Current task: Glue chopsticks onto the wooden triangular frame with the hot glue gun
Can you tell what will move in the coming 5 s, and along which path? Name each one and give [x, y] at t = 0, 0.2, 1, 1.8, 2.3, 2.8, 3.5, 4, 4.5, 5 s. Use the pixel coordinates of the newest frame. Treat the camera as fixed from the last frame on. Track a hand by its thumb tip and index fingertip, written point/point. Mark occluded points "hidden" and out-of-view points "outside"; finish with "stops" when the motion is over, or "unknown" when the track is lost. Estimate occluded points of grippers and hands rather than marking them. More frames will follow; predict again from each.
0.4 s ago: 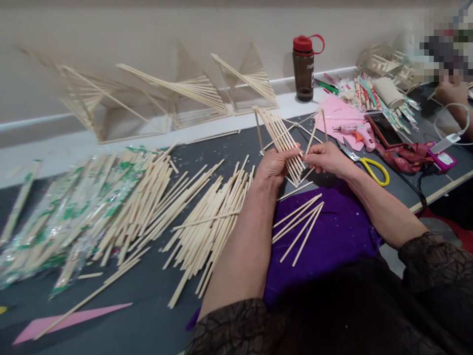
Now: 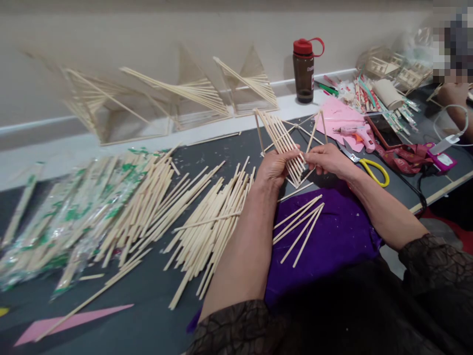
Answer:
pink hot glue gun: [358, 134] [358, 134] [358, 134] [358, 134] [358, 134] [359, 132] [342, 152] [335, 164] [332, 164] [326, 166]
right hand: [303, 157]/[307, 166] [303, 160]/[308, 167] [309, 148]/[310, 157] [369, 142]/[370, 144] [368, 142]/[367, 149] [361, 138]/[364, 144] [349, 167]/[347, 159] [342, 180]/[341, 170] [339, 180]/[339, 169] [339, 180]/[339, 176]

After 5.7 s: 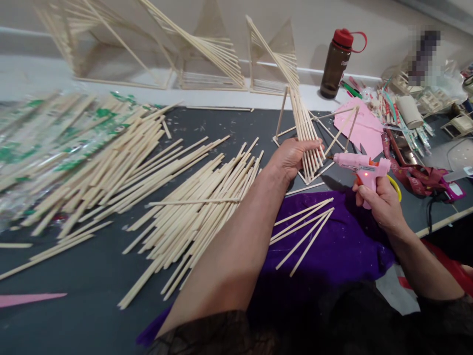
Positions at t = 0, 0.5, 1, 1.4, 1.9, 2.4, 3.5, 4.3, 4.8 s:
pink hot glue gun: [365, 169] [366, 169] [385, 164] [404, 142] [379, 142] [373, 144] stops
right hand: [359, 187]/[358, 183] [360, 188]/[358, 183] [376, 180]/[376, 175] [397, 148]/[396, 151] [376, 141]/[375, 145] [372, 150]/[371, 156] [376, 168]/[371, 164] [320, 159]/[323, 164] [320, 160]/[323, 164]

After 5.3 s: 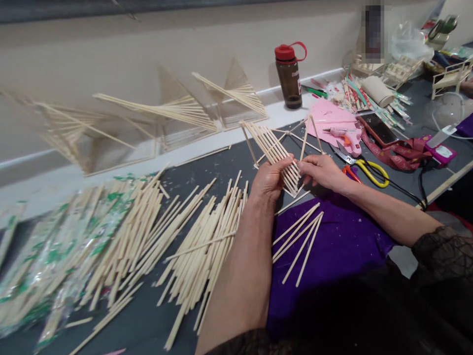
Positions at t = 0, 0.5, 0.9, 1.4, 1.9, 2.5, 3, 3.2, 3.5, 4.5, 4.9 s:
left hand: [297, 159]/[292, 157] [297, 158]/[292, 157] [296, 159]/[292, 157] [297, 159]/[292, 157] [296, 158]/[292, 157] [291, 155]/[292, 156] [290, 152]/[289, 155] [287, 150]/[286, 154] [270, 149]/[268, 154] [275, 181]/[271, 185] [282, 183]/[279, 186]
right hand: [297, 167]/[299, 175] [299, 171]/[300, 175] [298, 165]/[300, 174] [299, 171]/[299, 178] [300, 171]/[300, 177] [297, 169]/[298, 177] [305, 167]/[305, 175] [309, 164]/[308, 170] [316, 161]/[318, 168] stops

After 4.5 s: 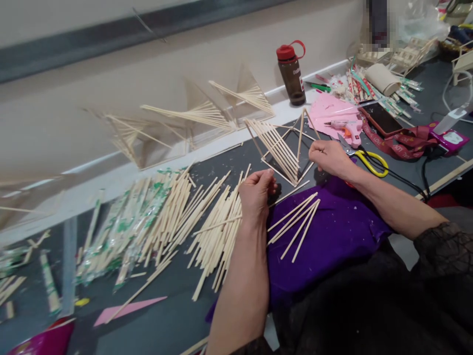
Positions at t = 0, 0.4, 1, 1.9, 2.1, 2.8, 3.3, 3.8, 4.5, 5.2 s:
left hand: [275, 171]/[272, 175] [281, 173]/[280, 176] [292, 178]/[284, 168] [293, 179]/[290, 170] [292, 179]/[289, 170] [298, 183]/[293, 171] [287, 174]/[284, 170] [279, 175]/[276, 169] [274, 172]/[269, 160] [259, 170]/[254, 161]
right hand: [313, 155]/[313, 162] [315, 153]/[315, 162] [308, 163]/[307, 168] [308, 170]/[305, 172] [310, 161]/[316, 169] [307, 164]/[310, 171] [311, 166]/[311, 169] [322, 137]/[322, 144] [313, 145]/[311, 145] [308, 148]/[309, 151]

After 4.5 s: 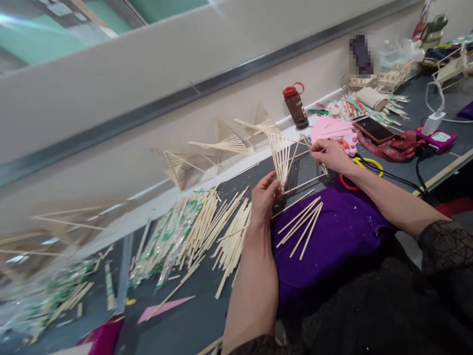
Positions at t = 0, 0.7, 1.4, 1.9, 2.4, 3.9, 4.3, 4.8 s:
wooden chopstick: [299, 215] [299, 215] [299, 215] [299, 215] [305, 212] [276, 140] [279, 140] [284, 150]
left hand: [281, 182]/[278, 173] [269, 181]/[266, 175] [280, 201]/[283, 196] [284, 213]/[288, 211] [295, 220]/[297, 219] [267, 152]/[265, 156] [269, 152]/[273, 156] [272, 169]/[276, 180]
right hand: [313, 156]/[311, 156] [308, 158]/[309, 161] [307, 166]/[307, 167] [307, 167]/[307, 169] [306, 170]/[307, 172] [291, 122]/[294, 121] [295, 123]/[299, 124] [304, 128]/[307, 125]

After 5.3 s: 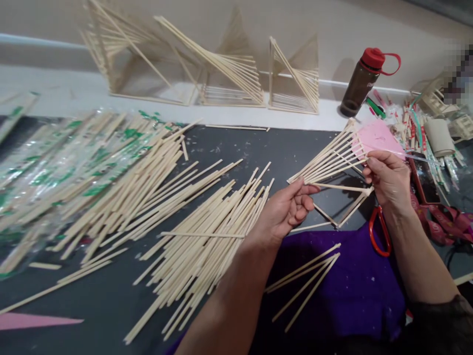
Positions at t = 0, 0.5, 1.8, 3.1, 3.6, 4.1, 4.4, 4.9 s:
wooden chopstick: [336, 172] [338, 173] [341, 169] [363, 179] [351, 212] [327, 205] [315, 218] [307, 214]
wooden chopstick: [303, 267] [303, 267] [303, 267] [314, 258] [287, 232] [300, 196] stops
left hand: [305, 175]/[317, 192] [309, 179]/[317, 192] [313, 178]/[318, 191] [317, 261]/[312, 256] [299, 227]/[287, 224] [307, 198]/[306, 188] [303, 200]/[305, 190] [301, 205]/[307, 199]
right hand: [367, 160]/[369, 156] [366, 161]/[368, 158] [368, 160]/[369, 160] [418, 167]/[415, 165] [414, 185]/[414, 180] [341, 202]/[332, 209] [324, 206]/[317, 213] [312, 196]/[307, 198]

